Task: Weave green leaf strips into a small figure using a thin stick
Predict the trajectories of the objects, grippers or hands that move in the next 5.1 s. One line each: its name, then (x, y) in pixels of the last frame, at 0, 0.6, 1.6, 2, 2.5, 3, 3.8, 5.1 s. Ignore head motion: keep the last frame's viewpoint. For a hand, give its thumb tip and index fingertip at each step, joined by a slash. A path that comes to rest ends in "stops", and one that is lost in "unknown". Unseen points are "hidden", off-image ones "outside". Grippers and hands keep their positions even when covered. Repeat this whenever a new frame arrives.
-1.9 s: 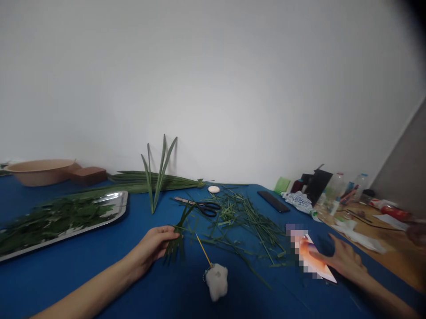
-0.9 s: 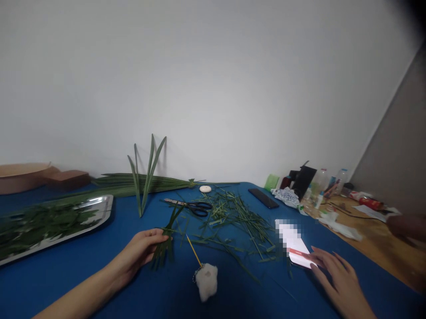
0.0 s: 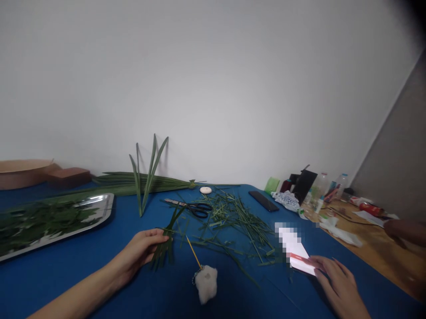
woven green leaf figure: (166, 239) (166, 238) (172, 238) (161, 228) (157, 225) (164, 230) (170, 230) (170, 233)
thin yellow stick with white plush star: (196, 256) (196, 256) (196, 256) (196, 256) (190, 238) (175, 234) stops
left hand: (172, 236)/(161, 239) (170, 236)/(161, 239) (173, 239)/(172, 238) (163, 224)/(160, 225) (162, 224)/(156, 224) (167, 232)/(166, 231) (171, 238)/(168, 235) (172, 237)/(169, 236)
right hand: (315, 270)/(309, 259) (308, 268)/(314, 247) (175, 242)/(174, 249) (195, 227)/(196, 236) (196, 236)/(192, 240) (181, 234)/(177, 238) (182, 235)/(172, 233) (183, 237)/(179, 236)

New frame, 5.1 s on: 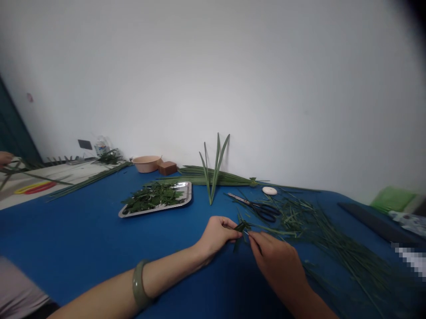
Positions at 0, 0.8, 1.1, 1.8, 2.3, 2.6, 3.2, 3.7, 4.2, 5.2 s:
right hand: (254, 238)/(249, 235) (254, 237)/(249, 236) (255, 237)/(250, 238) (253, 237)/(251, 244) (252, 235)/(249, 241) (252, 234)/(250, 243) (252, 235)/(250, 239) (252, 235)/(248, 240) (252, 236)/(250, 235) (258, 237)/(253, 234)

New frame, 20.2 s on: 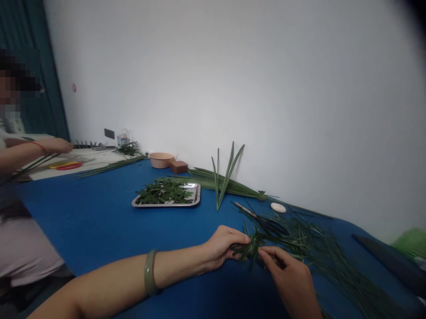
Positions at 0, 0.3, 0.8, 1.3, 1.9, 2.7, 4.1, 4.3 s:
left hand: (251, 242)/(252, 247) (249, 236)/(251, 241) (250, 237)/(251, 242) (250, 238)/(248, 238) stops

